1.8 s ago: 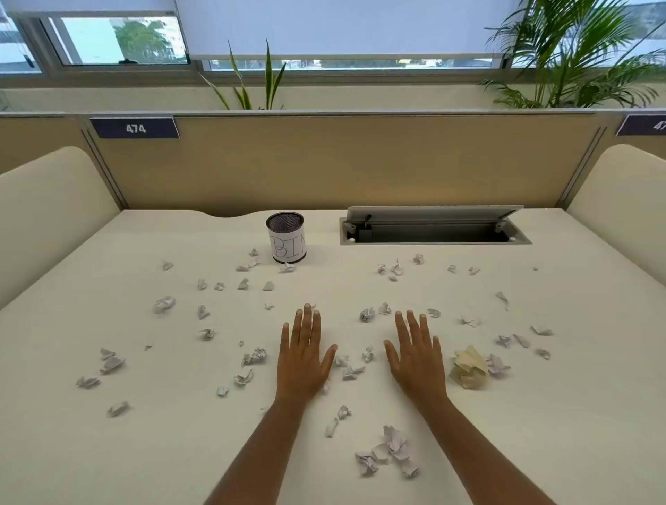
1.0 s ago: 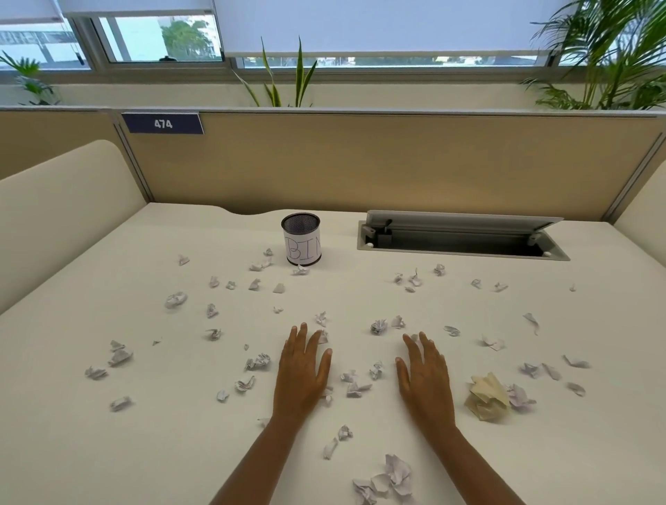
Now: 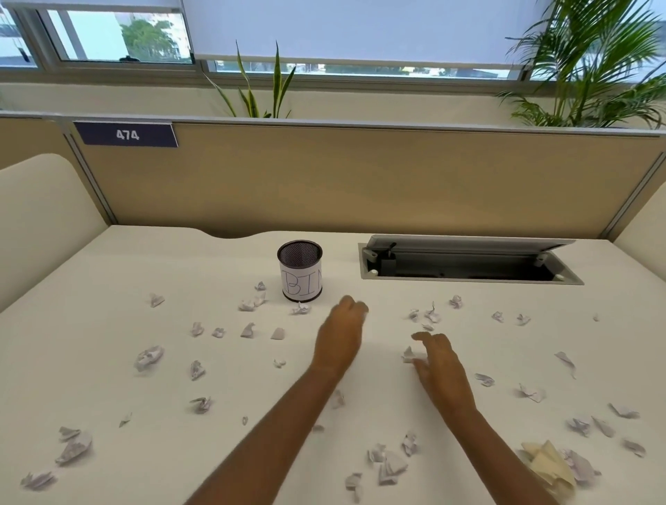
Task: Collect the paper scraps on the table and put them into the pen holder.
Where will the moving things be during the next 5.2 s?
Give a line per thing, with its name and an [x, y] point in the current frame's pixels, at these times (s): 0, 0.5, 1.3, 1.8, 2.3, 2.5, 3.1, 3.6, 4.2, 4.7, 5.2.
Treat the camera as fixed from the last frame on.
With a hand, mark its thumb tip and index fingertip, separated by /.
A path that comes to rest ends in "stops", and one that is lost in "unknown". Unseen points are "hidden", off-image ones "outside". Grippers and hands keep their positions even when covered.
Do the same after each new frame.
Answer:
small paper scrap: [408, 355] [388, 322] hidden hidden hidden hidden hidden hidden hidden hidden hidden
small paper scrap: [278, 333] [278, 333] [278, 333] [276, 331] [299, 239] hidden hidden hidden hidden hidden hidden
twisted paper scrap: [252, 304] [252, 304] [252, 304] [263, 293] [258, 283] [266, 248] hidden hidden hidden hidden hidden
small paper scrap: [219, 332] [219, 332] [219, 332] [219, 332] [219, 332] [219, 332] [219, 332] [219, 332] [258, 289] [289, 255] hidden
small paper scrap: [197, 329] [197, 329] [197, 329] [197, 329] [197, 329] [197, 329] [197, 329] [197, 329] [207, 327] [250, 289] [295, 249]
left hand: [358, 307]/[362, 306] [297, 245]/[302, 229] [255, 305]/[255, 275] [263, 293]/[264, 285] [257, 280]/[256, 284] [262, 248]/[264, 250] [267, 250]/[281, 242] [164, 300]/[172, 290] [221, 338]/[216, 319] [203, 323]/[215, 322] [288, 247]/[299, 247]
right hand: [417, 355]/[414, 336] [372, 313]/[367, 313] [291, 291]/[291, 287] [277, 330]/[275, 321] [296, 241]/[294, 233] [306, 249]/[301, 234] [305, 307]/[298, 292] [234, 329]/[224, 311] [250, 331]/[243, 325] [294, 250]/[286, 241] [311, 314]/[304, 301]

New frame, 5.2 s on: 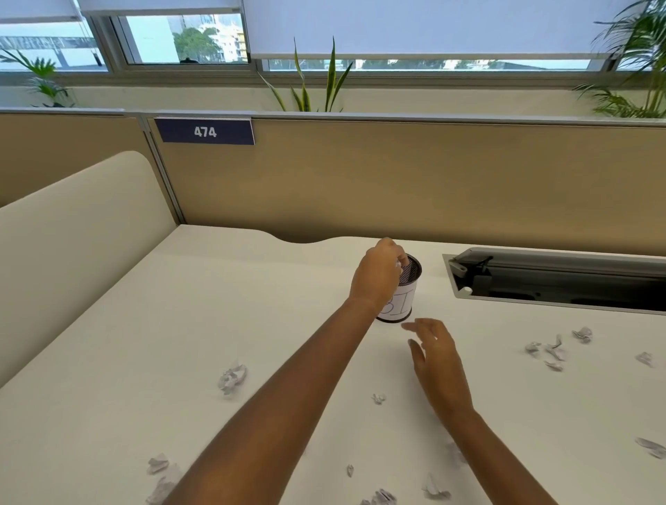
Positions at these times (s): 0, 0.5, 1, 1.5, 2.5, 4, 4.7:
crumpled paper ball: [233, 379] [233, 379] [233, 379] [258, 385] [310, 398] hidden hidden
crumpled paper scrap: [298, 445] [298, 445] [298, 445] [335, 377] [395, 265] hidden hidden
crumpled paper scrap: [449, 419] [449, 419] [449, 419] [449, 419] [449, 419] hidden [469, 397]
folded paper scrap: [436, 489] [436, 489] [436, 489] [436, 489] [436, 489] [436, 489] [440, 457]
left hand: [389, 261]/[400, 261] [386, 267]/[404, 260] [377, 279]/[394, 268] [272, 359]/[253, 342] [302, 396]/[313, 396] [418, 451]/[371, 415] [426, 439]/[437, 434]
right hand: [415, 342]/[404, 325] [408, 370]/[397, 356] [375, 389]/[372, 365] [281, 450]/[272, 424] [400, 264]/[394, 244] [462, 446]/[444, 430] [463, 397]/[452, 385]

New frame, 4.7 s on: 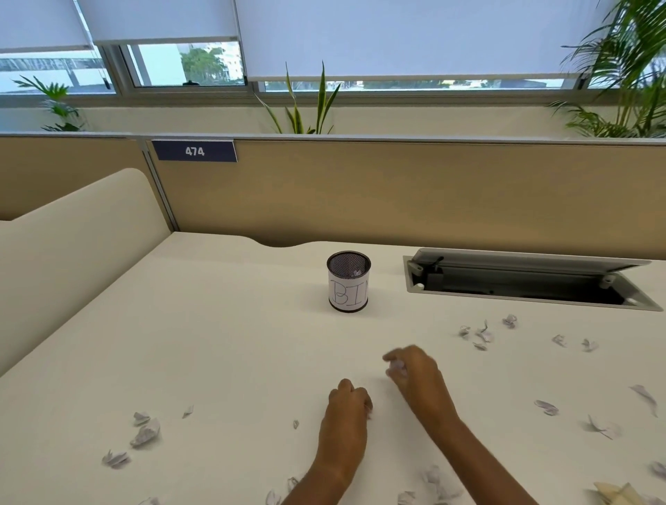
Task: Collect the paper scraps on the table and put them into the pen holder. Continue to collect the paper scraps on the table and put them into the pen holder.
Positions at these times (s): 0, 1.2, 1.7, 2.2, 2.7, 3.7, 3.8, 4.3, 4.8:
left hand: [357, 399]/[369, 396] [348, 263]/[354, 246] [283, 371]/[296, 358] [248, 428]/[264, 397] [230, 420]/[251, 394] [231, 365]/[256, 354] [244, 348]/[267, 339] [318, 270]/[334, 268] [331, 286]/[350, 265]
right hand: [391, 366]/[384, 358] [401, 350]/[391, 341] [375, 427]/[372, 404] [282, 471]/[291, 431] [296, 433]/[287, 421] [347, 272]/[338, 271] [351, 251]/[340, 251] [377, 294]/[363, 274] [365, 361]/[351, 346]

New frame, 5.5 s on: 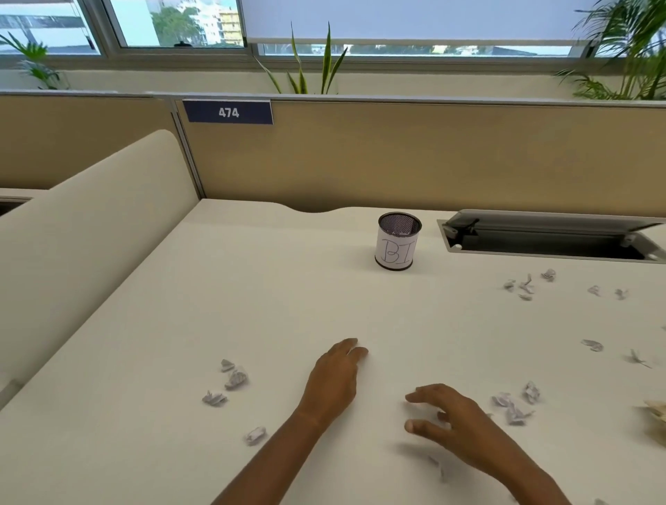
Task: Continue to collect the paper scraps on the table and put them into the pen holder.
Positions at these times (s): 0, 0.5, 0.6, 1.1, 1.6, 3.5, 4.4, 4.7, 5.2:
left hand: [352, 356]/[365, 337] [282, 353]/[299, 346] [266, 360]/[275, 357] [278, 417]/[280, 407] [288, 367]/[279, 337] [365, 249]/[368, 245] [400, 229]/[418, 229] [423, 260]/[433, 246] [488, 433]/[506, 379]
right hand: [401, 421]/[399, 394] [413, 436]/[402, 434] [404, 424]/[392, 426] [319, 409]/[313, 414] [338, 379]/[329, 373] [411, 213]/[409, 206] [498, 315]/[480, 297] [516, 340]/[496, 332] [503, 420]/[507, 370]

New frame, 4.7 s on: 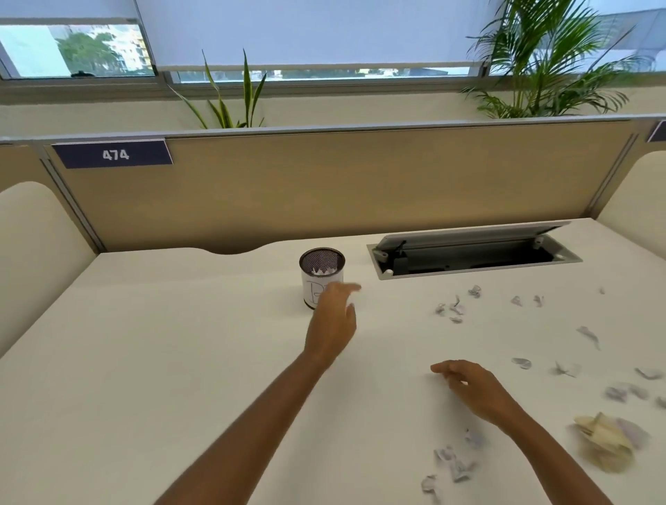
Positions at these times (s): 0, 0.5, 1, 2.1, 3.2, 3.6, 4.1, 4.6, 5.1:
bunch of small paper scraps: [456, 460] [451, 459] [461, 438] [383, 300] hidden hidden hidden hidden hidden
bunch of crumpled paper scraps: hidden hidden hidden hidden hidden outside outside outside [470, 425]
left hand: [347, 304]/[357, 286] [435, 499]/[447, 426] [442, 428]/[442, 423] [372, 296]/[388, 291] [407, 400]/[413, 383] [466, 476]/[462, 478] outside outside [469, 418]/[482, 425]
right hand: [452, 376]/[432, 368] [449, 479]/[447, 414] [461, 439]/[456, 427] [439, 376]/[430, 352] [461, 382]/[444, 373] [483, 416]/[470, 412] outside outside [517, 439]/[517, 440]

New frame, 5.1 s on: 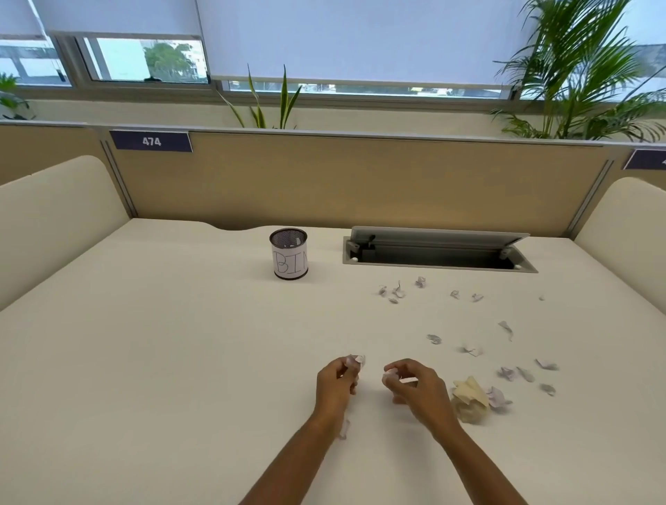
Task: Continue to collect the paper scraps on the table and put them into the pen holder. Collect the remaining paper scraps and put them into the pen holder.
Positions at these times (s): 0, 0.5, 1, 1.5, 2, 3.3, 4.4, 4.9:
bunch of crumpled paper scraps: [356, 362] [348, 334] [320, 301] [294, 218] hidden hidden hidden hidden
bunch of small paper scraps: [398, 292] [398, 292] [398, 292] [398, 292] [398, 292] [398, 292] [373, 294] [322, 266]
left hand: [357, 358]/[366, 364] [339, 331]/[357, 325] [318, 295]/[327, 290] [289, 217]/[297, 213] [295, 216]/[300, 213] [327, 276]/[332, 273] [338, 287]/[347, 286] [322, 260]/[333, 259]
right hand: [387, 376]/[384, 374] [349, 325]/[339, 316] [364, 320]/[355, 310] [357, 325]/[357, 353] [358, 328]/[356, 353] [393, 293]/[391, 284] [368, 295]/[365, 292] [345, 270]/[343, 262]

